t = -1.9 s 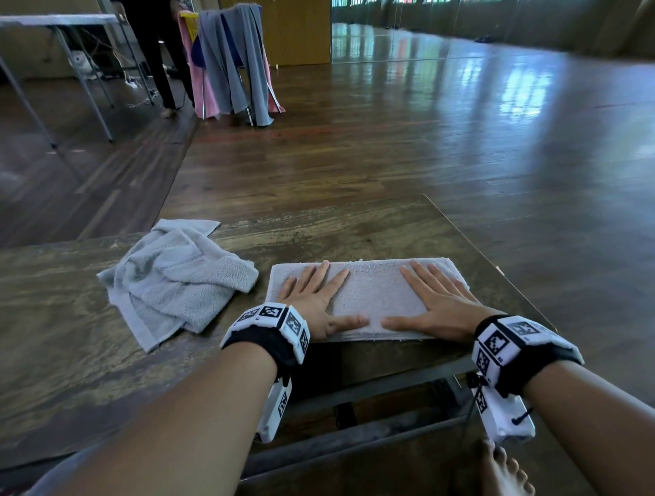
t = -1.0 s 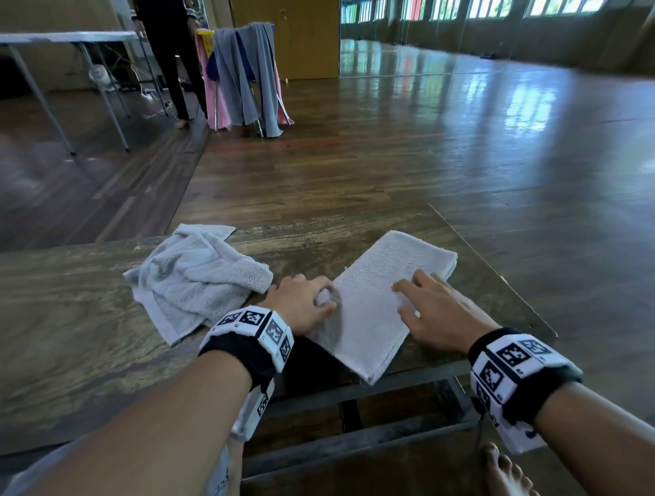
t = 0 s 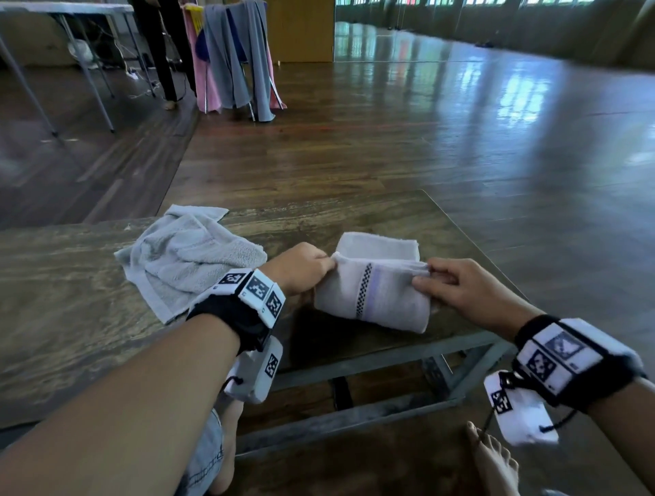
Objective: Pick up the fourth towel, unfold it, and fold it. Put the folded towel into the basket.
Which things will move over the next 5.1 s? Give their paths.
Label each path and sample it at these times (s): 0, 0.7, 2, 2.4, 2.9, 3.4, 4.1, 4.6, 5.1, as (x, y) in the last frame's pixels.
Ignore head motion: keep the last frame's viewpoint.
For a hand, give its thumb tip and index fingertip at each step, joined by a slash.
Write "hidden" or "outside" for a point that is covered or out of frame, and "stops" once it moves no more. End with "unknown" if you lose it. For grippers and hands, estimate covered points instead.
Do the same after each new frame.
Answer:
light grey towel with checkered stripe: (375, 286) (369, 283) (360, 276) (363, 262) outside outside outside outside outside
left hand: (334, 260)/(319, 281) (339, 242)/(324, 261) (363, 269)/(329, 236) (359, 246)/(345, 244) outside outside outside outside outside
right hand: (412, 282)/(415, 290) (401, 250)/(410, 264) (366, 275)/(384, 247) (377, 246)/(405, 229) outside/(98, 81) outside outside outside outside

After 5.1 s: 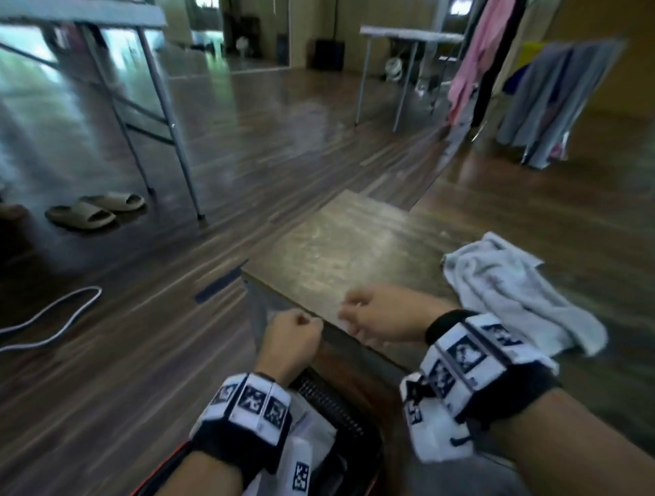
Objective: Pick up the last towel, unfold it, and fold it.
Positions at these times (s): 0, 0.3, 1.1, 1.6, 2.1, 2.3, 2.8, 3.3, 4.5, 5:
light grey towel with checkered stripe: (517, 291) (517, 291) (617, 287) outside outside outside outside outside outside outside
left hand: (318, 326)/(313, 343) (480, 297)/(476, 307) (594, 296)/(580, 283) outside outside outside outside outside outside outside
right hand: (338, 308)/(346, 326) (551, 265)/(545, 284) outside outside outside outside outside outside outside outside

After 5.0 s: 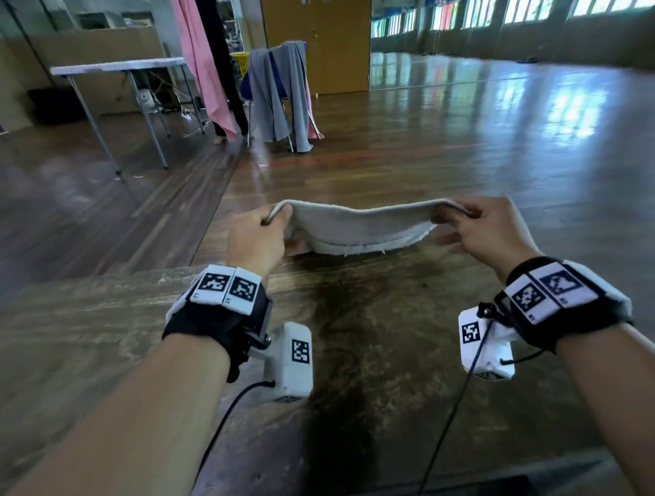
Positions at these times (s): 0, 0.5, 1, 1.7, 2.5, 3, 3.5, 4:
light grey towel with checkered stripe: (363, 226) (360, 258) (378, 283) (397, 341) (395, 351) (393, 371) (393, 384) (395, 362)
left hand: (288, 206)/(299, 211) (296, 268)/(271, 284) (293, 296)/(275, 316) (319, 351)/(301, 362) (308, 344)/(292, 354) (309, 316)/(291, 334) (295, 301)/(285, 311) (327, 282)/(327, 276)
right hand: (435, 205)/(429, 209) (439, 250)/(440, 260) (501, 281)/(489, 285) (481, 357)/(510, 381) (482, 350)/(509, 367) (472, 315)/(470, 329) (475, 296)/(495, 311) (447, 305)/(445, 280)

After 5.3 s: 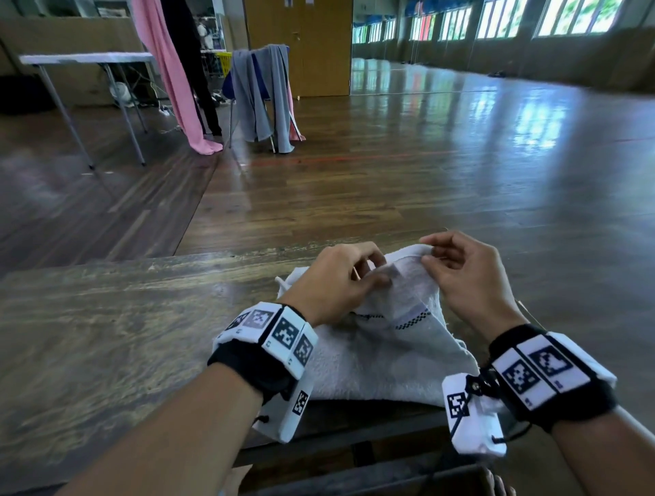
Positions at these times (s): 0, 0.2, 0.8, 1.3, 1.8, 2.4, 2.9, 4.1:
light grey towel with checkered stripe: (384, 337) (384, 336) (385, 336) (385, 337) (384, 339) (388, 329) (398, 326) (384, 278)
left hand: (396, 269)/(384, 272) (391, 258)/(387, 259) (398, 249)/(386, 251) (393, 256)/(384, 261) (401, 263)/(380, 267) (393, 286)/(365, 290) (322, 266)/(308, 276) (304, 298)/(292, 290)
right hand: (420, 258)/(420, 244) (397, 263)/(391, 250) (397, 253)/(391, 251) (387, 264)/(389, 255) (390, 268)/(391, 260) (418, 242)/(415, 240) (499, 242)/(498, 246) (496, 277)/(493, 276)

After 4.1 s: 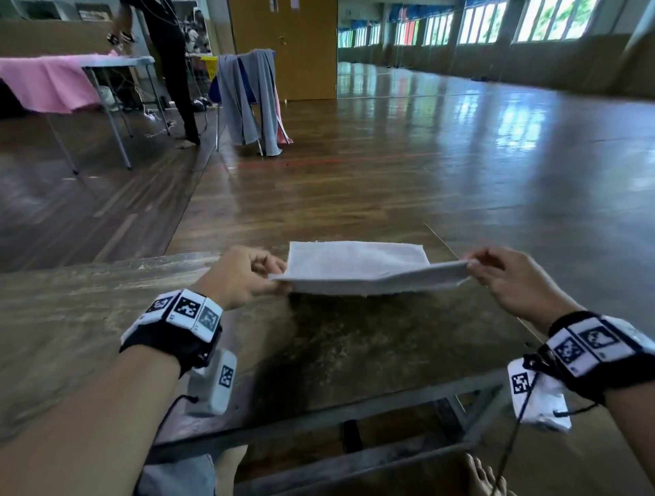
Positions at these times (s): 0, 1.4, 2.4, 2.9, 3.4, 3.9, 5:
light grey towel with checkered stripe: (363, 269) (368, 290) (358, 283) (356, 282) (359, 311) (362, 324) (356, 317)
left hand: (289, 290)/(278, 282) (294, 257)/(291, 251) (278, 290)/(262, 292) (317, 301)/(314, 298) (355, 324)/(346, 306) (358, 340)/(350, 298) (316, 325)/(313, 309)
right hand: (466, 266)/(462, 265) (437, 257)/(436, 253) (443, 294)/(457, 310) (409, 307)/(403, 302) (369, 322)/(365, 308) (361, 338)/(355, 299) (392, 323)/(382, 299)

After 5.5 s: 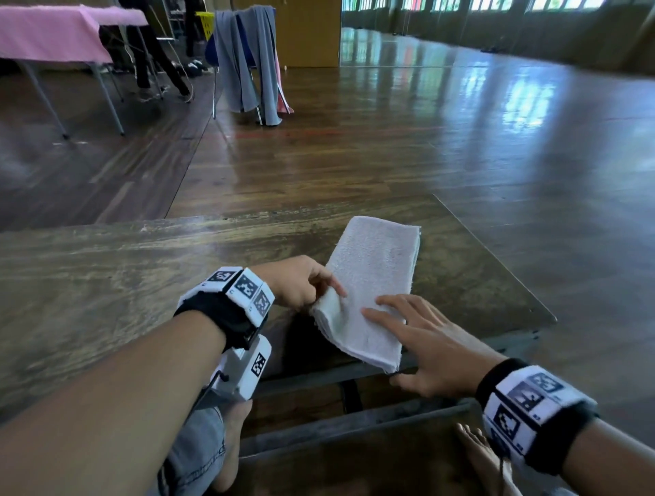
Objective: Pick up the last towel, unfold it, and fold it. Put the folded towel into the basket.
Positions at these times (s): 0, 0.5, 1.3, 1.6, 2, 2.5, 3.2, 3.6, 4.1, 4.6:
light grey towel with checkered stripe: (368, 286) (380, 277) (368, 280) (368, 281) (361, 282) (359, 277) (351, 276) (355, 273) (272, 153) outside
left hand: (302, 295)/(342, 298) (356, 264)/(340, 275) (332, 248)/(319, 261) (330, 254)/(319, 262) (341, 246)/(330, 237) (364, 270)/(354, 247) (339, 261)/(313, 240) (342, 251)/(327, 251) (235, 98)/(227, 95) outside
right hand: (388, 380)/(365, 306) (407, 283)/(407, 282) (385, 249)/(393, 239) (386, 252)/(393, 236) (396, 257)/(403, 270) (372, 253)/(370, 243) (354, 288)/(368, 255) (360, 272)/(381, 240) (299, 114)/(341, 87) outside

